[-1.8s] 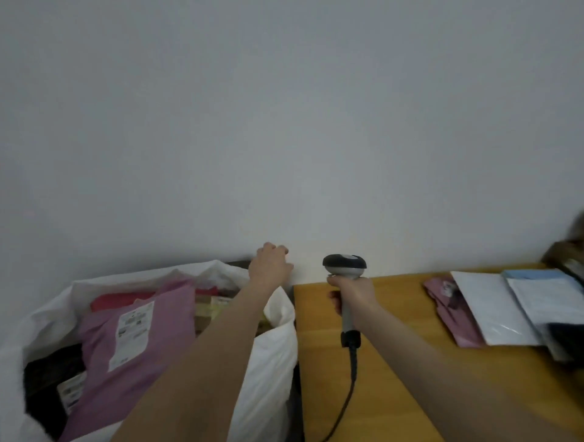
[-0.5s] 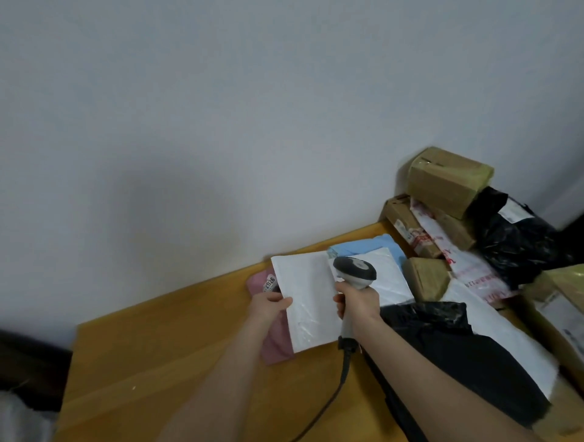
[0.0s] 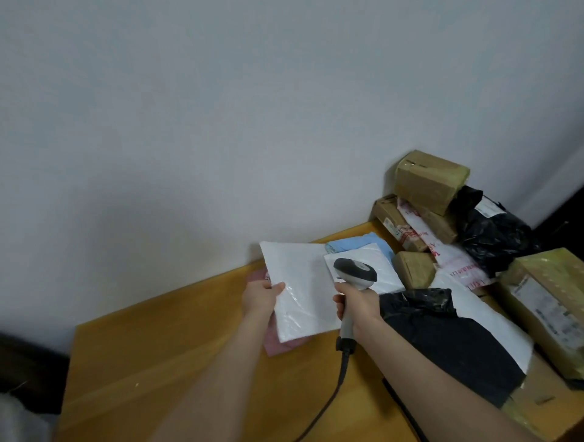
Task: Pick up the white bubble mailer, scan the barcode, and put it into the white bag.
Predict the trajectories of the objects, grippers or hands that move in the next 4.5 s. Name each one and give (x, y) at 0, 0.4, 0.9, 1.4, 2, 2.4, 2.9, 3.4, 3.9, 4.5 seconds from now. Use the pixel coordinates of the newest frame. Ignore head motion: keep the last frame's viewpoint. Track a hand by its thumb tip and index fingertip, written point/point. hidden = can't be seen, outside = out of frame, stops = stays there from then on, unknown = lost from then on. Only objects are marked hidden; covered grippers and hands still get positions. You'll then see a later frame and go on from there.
handheld barcode scanner: (353, 284) (301, 277) (261, 311) (243, 321) (217, 273) (208, 271) (205, 319) (179, 343) (170, 338) (187, 333)
white bubble mailer: (301, 290) (205, 280) (143, 348) (142, 349) (124, 339) (111, 338) (109, 338) (116, 339) (97, 342) outside
left hand: (282, 285)/(278, 289) (158, 260)/(162, 261) (105, 334)/(88, 328) (104, 348)/(106, 349) (60, 290)/(44, 268) (90, 341)/(91, 334) (93, 354)/(92, 350) (99, 355)/(97, 350) (89, 352)/(86, 346) outside
right hand: (335, 287)/(337, 293) (282, 281)/(284, 286) (239, 312)/(238, 324) (220, 331)/(225, 335) (190, 291)/(203, 288) (185, 290)/(192, 290) (181, 332)/(178, 340) (156, 360)/(152, 375) (149, 355)/(145, 372) (133, 346)/(170, 334)

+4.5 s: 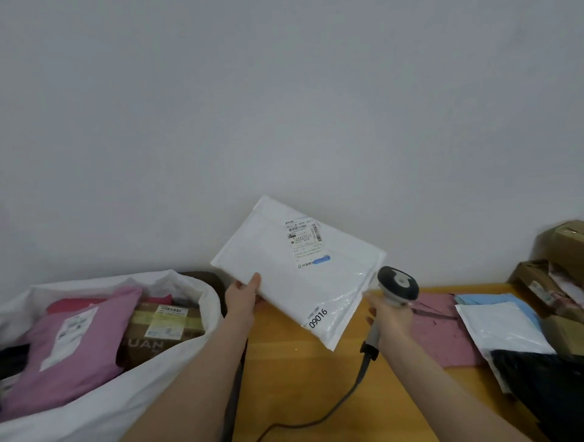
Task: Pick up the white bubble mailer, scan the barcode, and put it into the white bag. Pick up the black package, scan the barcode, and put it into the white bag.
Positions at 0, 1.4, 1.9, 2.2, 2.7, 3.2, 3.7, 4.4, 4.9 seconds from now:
handheld barcode scanner: (393, 296) (207, 294) (384, 375) outside outside outside outside outside (415, 296)
white bubble mailer: (299, 269) (72, 343) (83, 329) stops
black plastic package: (547, 387) (547, 387) (547, 387) (547, 387) (547, 387) (581, 407) outside (482, 351) (391, 334)
left hand: (259, 276)/(255, 277) (125, 309)/(110, 310) (314, 338)/(308, 307) (470, 404)/(447, 363) outside outside outside (489, 306)/(496, 310) (369, 291)/(364, 281)
right hand: (361, 293)/(375, 297) (186, 300)/(194, 305) (360, 372)/(359, 374) outside outside outside outside outside (395, 309)/(404, 310)

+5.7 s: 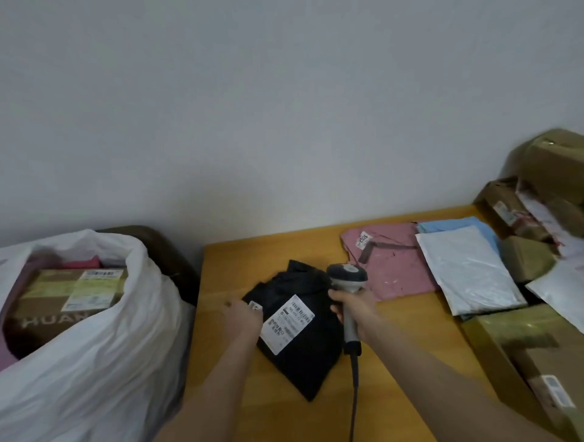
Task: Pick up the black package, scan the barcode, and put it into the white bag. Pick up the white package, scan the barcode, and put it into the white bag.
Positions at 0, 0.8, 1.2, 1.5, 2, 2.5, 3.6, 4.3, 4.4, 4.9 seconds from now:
handheld barcode scanner: (348, 289) (324, 310) (321, 306) (318, 318) (327, 319) (331, 319) (150, 229) (193, 254) (237, 255) (468, 274)
black plastic package: (297, 324) (302, 324) (288, 253) (284, 239) (281, 235) (278, 233) (89, 218) (70, 282) stops
left hand: (261, 309)/(236, 300) (273, 310)/(267, 311) (255, 282)/(252, 278) (252, 271)/(246, 267) (253, 267)/(247, 263) (250, 269)/(244, 263) outside (106, 233)/(100, 219) (168, 229)/(165, 213) (393, 265)/(380, 253)
right hand: (328, 295)/(333, 294) (305, 312)/(311, 314) (300, 312)/(303, 320) (298, 330)/(301, 344) (308, 337)/(311, 346) (314, 341)/(318, 349) (131, 244)/(131, 247) (176, 262)/(174, 268) (219, 262)/(217, 266) (443, 274)/(442, 279)

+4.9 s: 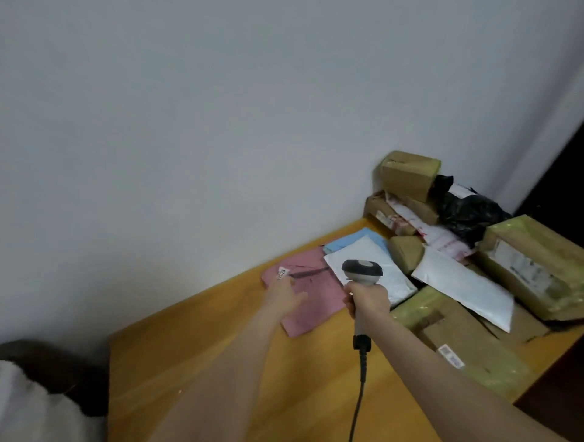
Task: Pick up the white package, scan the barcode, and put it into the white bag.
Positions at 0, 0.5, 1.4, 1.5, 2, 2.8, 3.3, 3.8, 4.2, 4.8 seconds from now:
handheld barcode scanner: (362, 283) (403, 271) (338, 272) (311, 286) (270, 317) (225, 404) (228, 413) (156, 433) outside outside
small white package: (372, 269) (361, 278) (249, 280) (233, 290) (202, 317) (168, 325) (160, 342) (66, 396) outside hidden
left hand: (306, 294)/(294, 286) (359, 282)/(350, 286) (226, 280)/(220, 272) (202, 295)/(206, 283) (170, 352)/(175, 340) (139, 358)/(137, 348) (132, 371)/(130, 358) (52, 420)/(55, 407) outside outside
right hand: (345, 290)/(345, 294) (391, 270)/(398, 276) (318, 269)/(322, 276) (286, 286)/(288, 295) (240, 341)/(247, 335) (205, 434)/outside outside outside outside outside

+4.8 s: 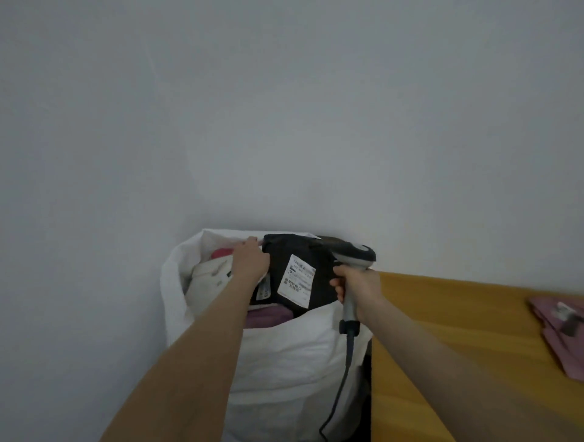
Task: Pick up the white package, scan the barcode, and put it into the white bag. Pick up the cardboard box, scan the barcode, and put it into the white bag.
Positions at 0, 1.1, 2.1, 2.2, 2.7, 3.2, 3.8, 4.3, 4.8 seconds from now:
handheld barcode scanner: (349, 265) outside outside outside outside outside outside outside outside
small white package: (217, 273) hidden hidden hidden hidden (236, 280) stops
small cardboard box: outside outside outside outside outside outside (529, 300) (528, 304) (522, 303)
left hand: (263, 253)/(253, 241) outside outside outside outside (560, 308)/(522, 294) (499, 300)/(471, 295) (495, 302)/(468, 293) (490, 301)/(465, 291)
right hand: (335, 273)/(334, 277) outside outside outside outside outside outside outside outside

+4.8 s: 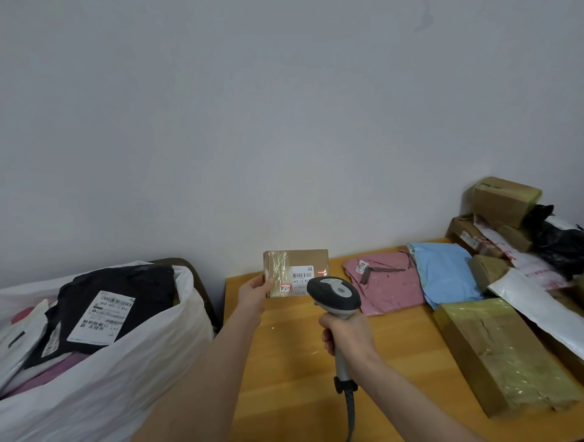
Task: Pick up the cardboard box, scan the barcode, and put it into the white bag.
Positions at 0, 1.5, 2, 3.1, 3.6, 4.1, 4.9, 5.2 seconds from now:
handheld barcode scanner: (335, 309) (99, 288) (162, 283) outside (549, 325) (519, 307) (494, 286) (501, 272)
small cardboard box: (296, 272) outside outside hidden hidden hidden hidden hidden
flat yellow-taped cardboard box: (504, 355) (504, 355) (504, 355) (504, 355) (499, 352) (457, 329) (432, 316) (432, 273)
left hand: (274, 279)/(264, 276) outside (105, 270)/(107, 255) (474, 341)/(457, 330) (469, 323)/(458, 329) (433, 330)/(421, 313) (387, 266)/(383, 283) (392, 244)/(387, 259)
right hand: (321, 327)/(321, 329) (69, 300)/(85, 299) (144, 284)/(145, 290) (558, 364)/(566, 368) (533, 326)/(540, 331) (501, 312)/(497, 313) (474, 285)/(474, 288) (479, 268)/(476, 271)

